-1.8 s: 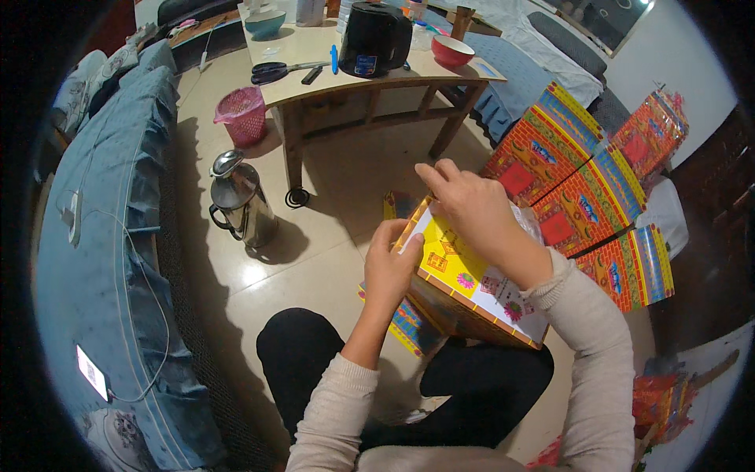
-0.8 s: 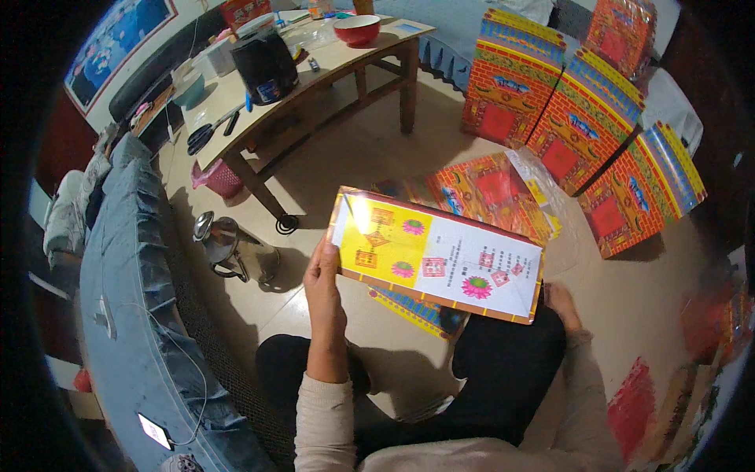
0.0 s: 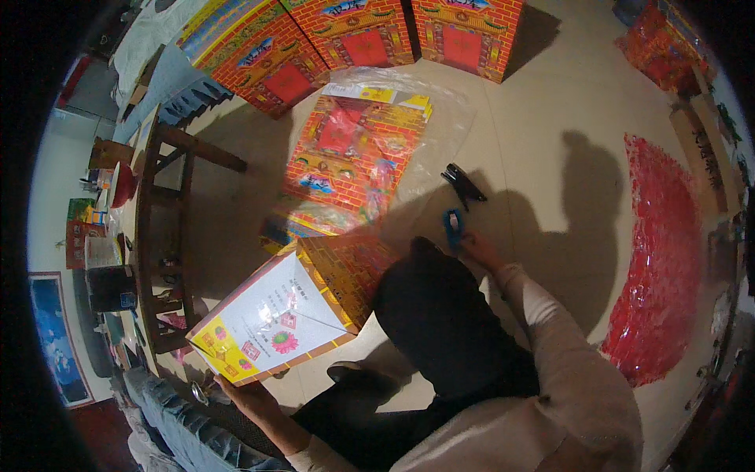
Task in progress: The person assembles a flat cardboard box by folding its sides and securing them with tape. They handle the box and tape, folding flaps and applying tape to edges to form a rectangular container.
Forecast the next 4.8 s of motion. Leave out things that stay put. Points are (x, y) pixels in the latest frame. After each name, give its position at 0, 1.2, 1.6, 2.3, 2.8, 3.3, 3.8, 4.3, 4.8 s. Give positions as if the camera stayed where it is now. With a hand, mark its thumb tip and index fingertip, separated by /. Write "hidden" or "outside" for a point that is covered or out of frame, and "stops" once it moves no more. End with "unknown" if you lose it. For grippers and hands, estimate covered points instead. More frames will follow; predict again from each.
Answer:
red and yellow printed cardboard box: (289, 307) (285, 304) (291, 312) (289, 298) (265, 341) (272, 329) (270, 327) (270, 305) (284, 301)
left hand: (215, 378)/(217, 354) (211, 375)/(215, 351) (219, 379)/(223, 351) (234, 360)/(236, 336) unknown
right hand: (457, 240)/(459, 233) (462, 248)/(461, 254) (456, 249)/(457, 254) (253, 327)/(255, 313) (228, 349)/(228, 335) (236, 337)/(229, 324) (231, 324)/(204, 320) (268, 188)/(269, 171) (480, 207)/(482, 208)

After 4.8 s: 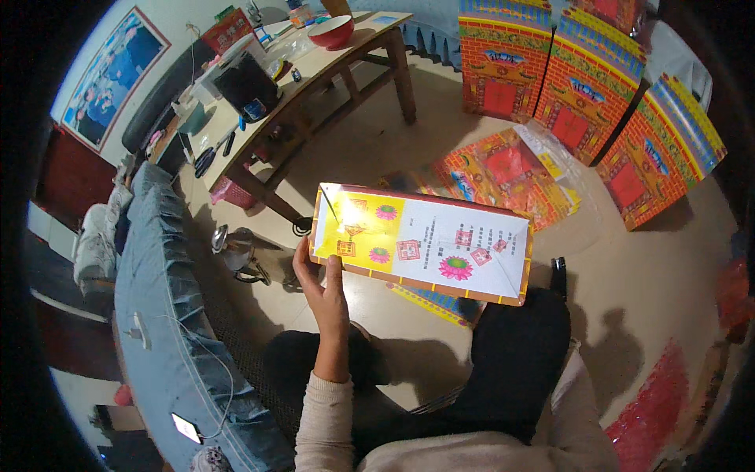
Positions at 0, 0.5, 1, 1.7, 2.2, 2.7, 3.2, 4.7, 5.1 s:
red and yellow printed cardboard box: (422, 243) (419, 247) (424, 249) (438, 244) (430, 247) (428, 242) (428, 245) (414, 240) (422, 238)
left hand: (328, 255)/(308, 238) (333, 255)/(318, 226) (342, 255)/(355, 230) (363, 256)/(371, 227) (358, 267)/(365, 238) (371, 267)/(389, 243) (380, 275)/(399, 253) (417, 286)/(420, 259) (419, 284)/(425, 259)
right hand: (554, 302)/(553, 304) (536, 311)/(536, 310) (519, 318)/(519, 316) (528, 323)/(521, 326) (516, 321)/(512, 323) (524, 322)/(522, 324) (532, 322)/(531, 323) (425, 231)/(442, 233) (438, 231)/(459, 229)

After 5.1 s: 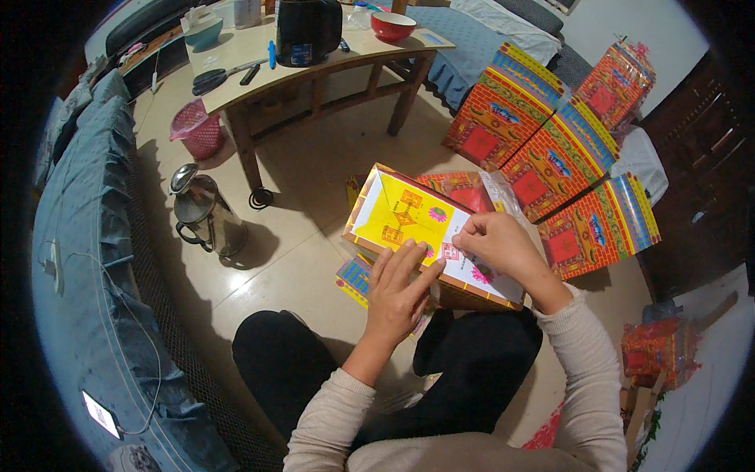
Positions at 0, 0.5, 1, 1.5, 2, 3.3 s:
red and yellow printed cardboard box: (436, 244) (437, 243) (437, 245) (440, 242) (437, 240) (369, 308)
left hand: (421, 286)/(442, 263) (424, 286)/(443, 264) (423, 288)/(444, 263) (424, 287)/(444, 263) (416, 284)/(437, 263) (303, 251)/(321, 264)
right hand: (456, 241)/(467, 245) (454, 242)/(469, 237) (457, 239)/(468, 223) (479, 230)/(484, 223) (504, 228)/(506, 224) (440, 327)/(420, 327)

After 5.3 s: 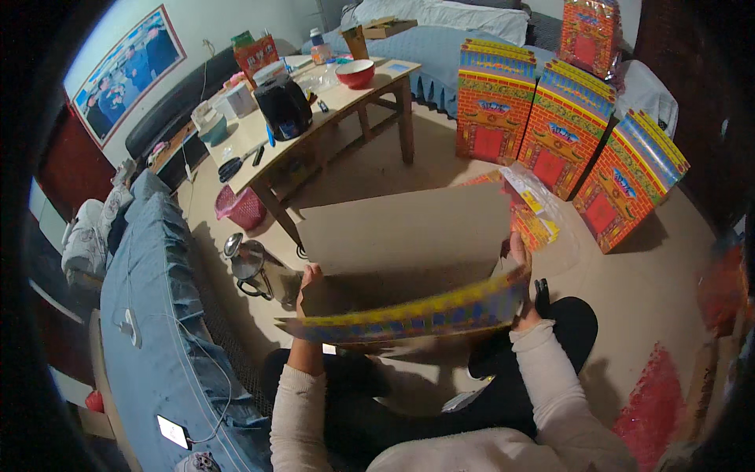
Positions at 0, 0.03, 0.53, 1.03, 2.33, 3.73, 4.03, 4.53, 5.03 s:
red and yellow printed cardboard box: (407, 277) (405, 284) (409, 303) (396, 250) (386, 263) (393, 259) (395, 255) (401, 251) (409, 249)
left hand: (293, 270)/(303, 259) (286, 273)/(294, 261) (307, 263)/(308, 269) (251, 192)/(261, 184) (456, 393)/(471, 357) (436, 321)/(438, 309) (428, 322)/(438, 311) (424, 322)/(433, 292) (464, 312)/(437, 263)
right hand: (519, 236)/(495, 231) (519, 237)/(493, 232) (506, 239)/(505, 230) (493, 224)/(493, 221) (468, 286)/(468, 278) (448, 313)/(447, 306) (455, 311)/(456, 301) (447, 316)/(447, 311) (455, 319)/(453, 313)

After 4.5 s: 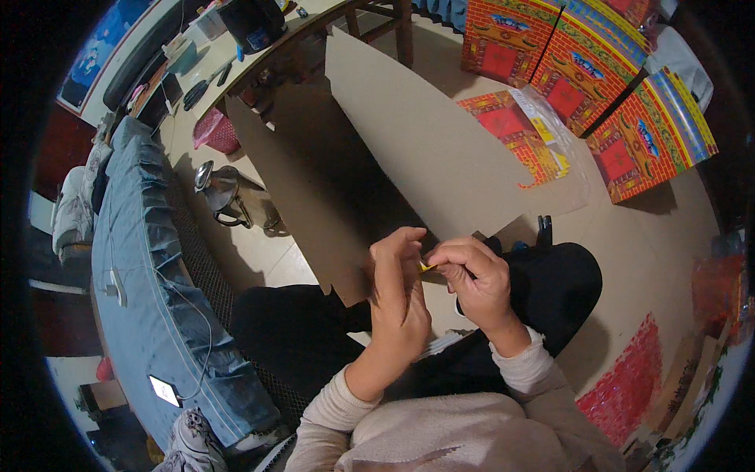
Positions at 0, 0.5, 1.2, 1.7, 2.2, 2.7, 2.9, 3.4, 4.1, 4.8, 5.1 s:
red and yellow printed cardboard box: (377, 177) (388, 175) (397, 167) (378, 174) (389, 173) (377, 183) (360, 192) (330, 200) (271, 135) (298, 92) (376, 130)
left hand: (405, 269)/(417, 233) (455, 262)/(424, 195) (420, 286)/(419, 206) (441, 312)/(451, 287) (415, 292)/(420, 270) (412, 320)/(424, 319) (270, 272)/(231, 261) (253, 149)/(256, 126) (103, 212)/(101, 193) (174, 214)/(161, 190) (374, 216)/(367, 205)
right hand: (434, 263)/(434, 256) (444, 266)/(442, 259) (438, 270)/(444, 256) (442, 268)/(446, 251) (450, 255)/(452, 247) (457, 269)/(456, 260) (446, 273)/(444, 263) (398, 302)/(392, 295) (464, 5)/(427, 5) outside (517, 33)/(497, 36)

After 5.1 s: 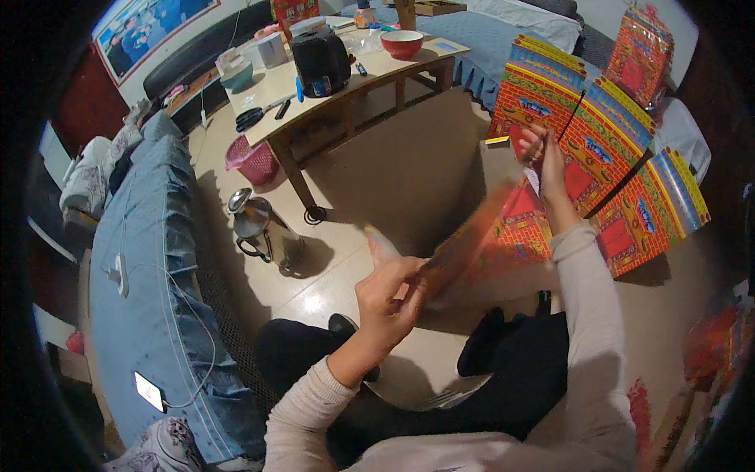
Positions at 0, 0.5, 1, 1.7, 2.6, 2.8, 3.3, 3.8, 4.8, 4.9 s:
red and yellow printed cardboard box: (425, 201) (437, 227) (440, 229) (447, 248) (457, 253) (444, 254) (452, 265) (446, 262) (457, 262) (453, 254)
left hand: (421, 275)/(419, 266) (412, 324)/(406, 280) (420, 290)/(414, 286) (434, 331)/(426, 323) (434, 331)/(433, 332) (423, 333)/(434, 332) (413, 342)/(417, 339) (428, 345)/(427, 329) (411, 344)/(421, 336) (407, 340)/(418, 330)
right hand: (547, 127)/(530, 127) (519, 250)/(508, 235) (449, 373)/(442, 364) (431, 360)/(451, 326) (448, 356)/(452, 331) (446, 354)/(449, 343) (446, 350)/(445, 339) (443, 354)/(444, 340) (438, 352)/(439, 333) (433, 351)/(433, 331)

